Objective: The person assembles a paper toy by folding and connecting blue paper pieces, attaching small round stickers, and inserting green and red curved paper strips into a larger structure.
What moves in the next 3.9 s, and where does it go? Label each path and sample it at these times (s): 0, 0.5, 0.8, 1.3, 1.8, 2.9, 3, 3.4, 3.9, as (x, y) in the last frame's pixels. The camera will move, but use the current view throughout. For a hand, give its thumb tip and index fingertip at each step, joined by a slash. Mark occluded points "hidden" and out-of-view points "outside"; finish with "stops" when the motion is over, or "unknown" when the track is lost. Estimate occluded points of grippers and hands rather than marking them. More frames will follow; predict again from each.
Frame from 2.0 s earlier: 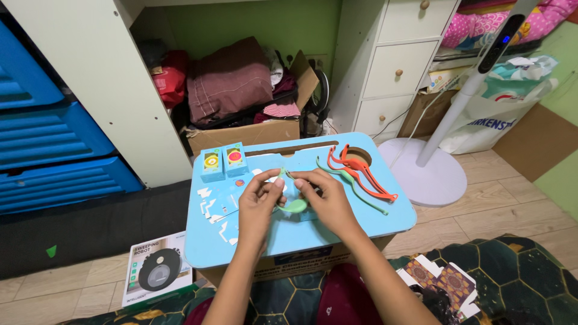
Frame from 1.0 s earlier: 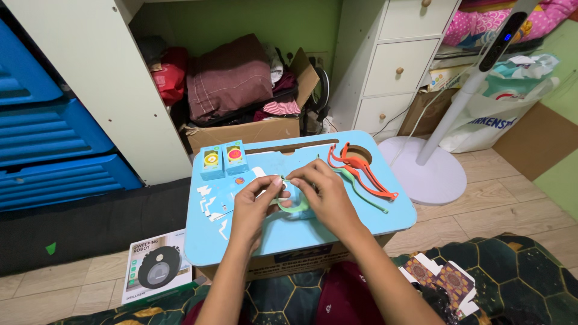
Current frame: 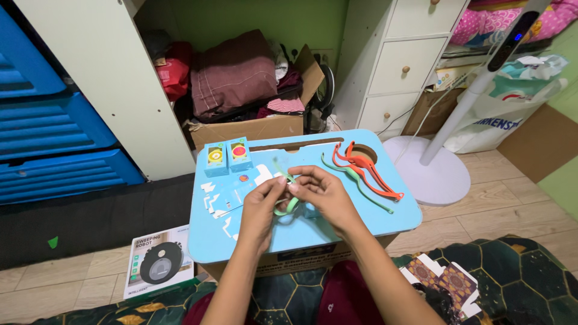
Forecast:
light green wristband with round face: (292, 205) (296, 205) (300, 204) (308, 197) (300, 183) (318, 174) (329, 168) (333, 169) (320, 152)
light blue paper box with window: (309, 210) (309, 210) (309, 210) (309, 210) (309, 210) (309, 210) (309, 210) (322, 193) (298, 194)
left hand: (281, 181)/(290, 181) (289, 185)/(295, 188) (290, 184)/(297, 191) (317, 211)/(299, 182) (306, 200)/(295, 172) (323, 199)/(297, 167) (333, 208)/(293, 172) (334, 210)/(291, 174) (306, 223)/(281, 169)
right hand: (293, 188)/(290, 174) (296, 186)/(295, 166) (299, 181)/(310, 167) (302, 175)/(304, 166) (311, 169)/(300, 165) (326, 167)/(321, 162) (340, 160)/(331, 157) (344, 163)/(335, 162) (337, 145)/(319, 139)

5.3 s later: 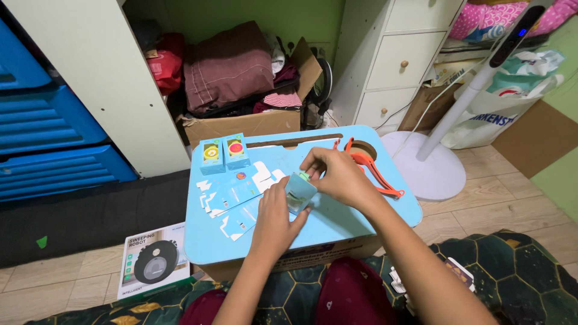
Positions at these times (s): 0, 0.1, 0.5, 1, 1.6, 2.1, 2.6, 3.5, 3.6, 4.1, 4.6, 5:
light green wristband with round face: (302, 181) (300, 183) (296, 199) (292, 193) (300, 203) (300, 203) (295, 200) (297, 192) (294, 192) (295, 205) hidden hidden
light blue paper box with window: (299, 192) (298, 192) (302, 193) (302, 188) (309, 195) (311, 194) (306, 191) (299, 184) (298, 184) (296, 196) (287, 183) (289, 178)
left hand: (309, 211)/(288, 176) (309, 211)/(289, 177) (310, 211)/(289, 176) (306, 205)/(286, 175) (313, 215)/(300, 182) (316, 215)/(299, 184) (312, 209)/(293, 179) (292, 191)/(278, 161) (289, 193)/(278, 164) (287, 192)/(286, 186) (284, 189)/(281, 176) (284, 173)/(277, 165)
right hand: (311, 183)/(306, 171) (308, 184)/(308, 175) (305, 186)/(310, 178) (313, 178)/(308, 171) (319, 196)/(313, 192) (322, 199)/(311, 194) (326, 183)/(313, 176) (305, 177)/(308, 158) (302, 178)/(301, 164) (298, 183)/(300, 184) (297, 182)/(301, 177) (293, 171)/(302, 162)

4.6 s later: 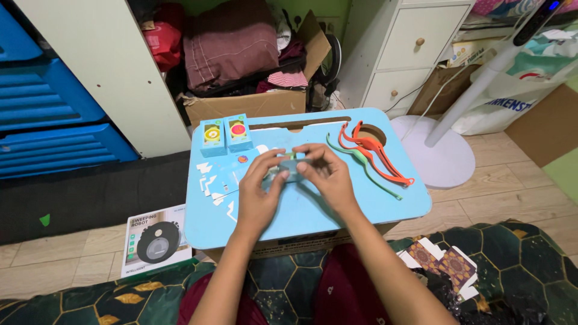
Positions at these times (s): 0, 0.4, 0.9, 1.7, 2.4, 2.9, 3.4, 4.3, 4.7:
left hand: (287, 174)/(285, 160) (287, 157)/(280, 148) (287, 154)/(280, 155) (288, 159)/(286, 146) (287, 161)/(281, 148) (291, 163)/(282, 154) stops
right hand: (301, 167)/(305, 161) (296, 154)/(307, 146) (299, 152)/(308, 148) (292, 163)/(293, 144) (305, 154)/(298, 147) (304, 156)/(300, 151) (306, 154)/(303, 153) stops

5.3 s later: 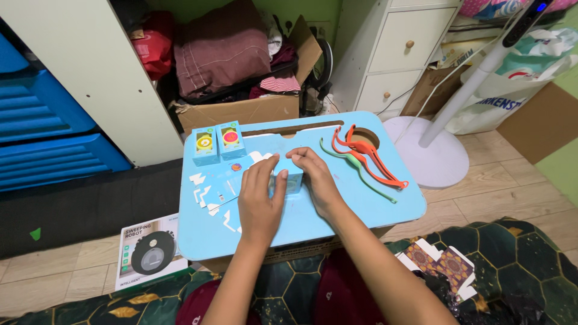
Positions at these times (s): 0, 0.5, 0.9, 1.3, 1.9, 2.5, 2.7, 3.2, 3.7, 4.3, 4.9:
light green wristband with round face: hidden hidden (283, 182) (275, 154) (251, 127) (249, 131) stops
light blue paper box with window: (289, 177) (290, 177) (281, 175) (275, 156) (251, 129) (249, 134) stops
flat light blue paper carton: (222, 184) (222, 184) (222, 184) (222, 184) (222, 184) (235, 178) (247, 183) (257, 185) (263, 182) (262, 167) (270, 157)
stack of flat light blue paper cartons: (231, 216) (231, 216) (231, 216) (231, 216) (231, 216) (231, 216) (257, 213) (268, 225) (268, 220) stops
left hand: (285, 172)/(277, 157) (285, 172)/(280, 161) (273, 169)/(266, 156) (236, 163)/(231, 153) (237, 161)/(228, 153) (226, 169)/(220, 162) (234, 173)/(227, 163) (249, 187)/(229, 166) (255, 192)/(239, 165) (256, 185)/(223, 160) (254, 159)/(268, 144)
right hand: (296, 158)/(290, 159) (298, 159)/(292, 158) (302, 158)/(296, 152) (288, 161)/(298, 150) (260, 134)/(267, 133) (257, 201)/(248, 177) (258, 213)/(261, 196) (262, 207)/(271, 167) (267, 203)/(278, 163) (293, 173)/(301, 158) (289, 175)/(285, 159)

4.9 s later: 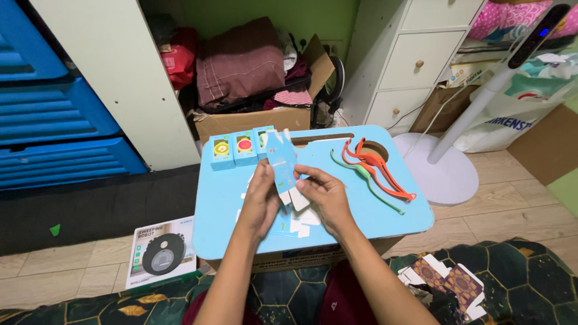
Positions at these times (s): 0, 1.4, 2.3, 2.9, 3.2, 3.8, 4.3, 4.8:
flat light blue paper carton: (283, 166) (255, 182) (254, 176) (252, 179) (249, 180) (249, 182) (256, 183) (264, 183)
left hand: (268, 167)/(281, 153) (254, 171)/(256, 151) (218, 172)/(262, 167) (210, 174)/(260, 159) (210, 177)/(258, 153) (209, 179)/(256, 153) (247, 177)/(263, 156) (261, 181)/(264, 155)
right hand: (300, 184)/(297, 169) (290, 196)/(286, 198) (271, 205)/(271, 181) (270, 213)/(271, 195) (266, 216)/(269, 186) (276, 212)/(270, 199) (280, 217)/(277, 201) (314, 175)/(273, 184)

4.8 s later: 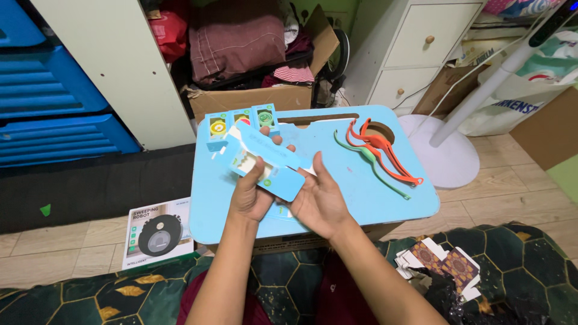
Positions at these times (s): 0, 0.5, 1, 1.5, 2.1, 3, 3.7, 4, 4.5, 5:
flat light blue paper carton: (265, 162) (265, 171) (271, 169) (268, 167) (285, 185) (273, 172) (293, 157) (299, 157) (301, 158) (290, 162)
left hand: (261, 160)/(265, 132) (235, 153)/(260, 137) (261, 156)/(260, 139) (259, 154)/(255, 141) (289, 163)/(286, 145) (268, 155)/(268, 140) (295, 163)/(289, 145) (299, 164)/(289, 143) (299, 167)/(294, 146) (279, 153)/(289, 150)
right hand: (319, 155)/(275, 163) (297, 163)/(276, 162) (290, 171)/(276, 162) (290, 166)/(307, 146) (301, 162)/(299, 158) (283, 185)/(287, 159) (311, 156)/(309, 156) (312, 156)/(315, 151) (308, 161)/(318, 140) (314, 159)/(308, 149)

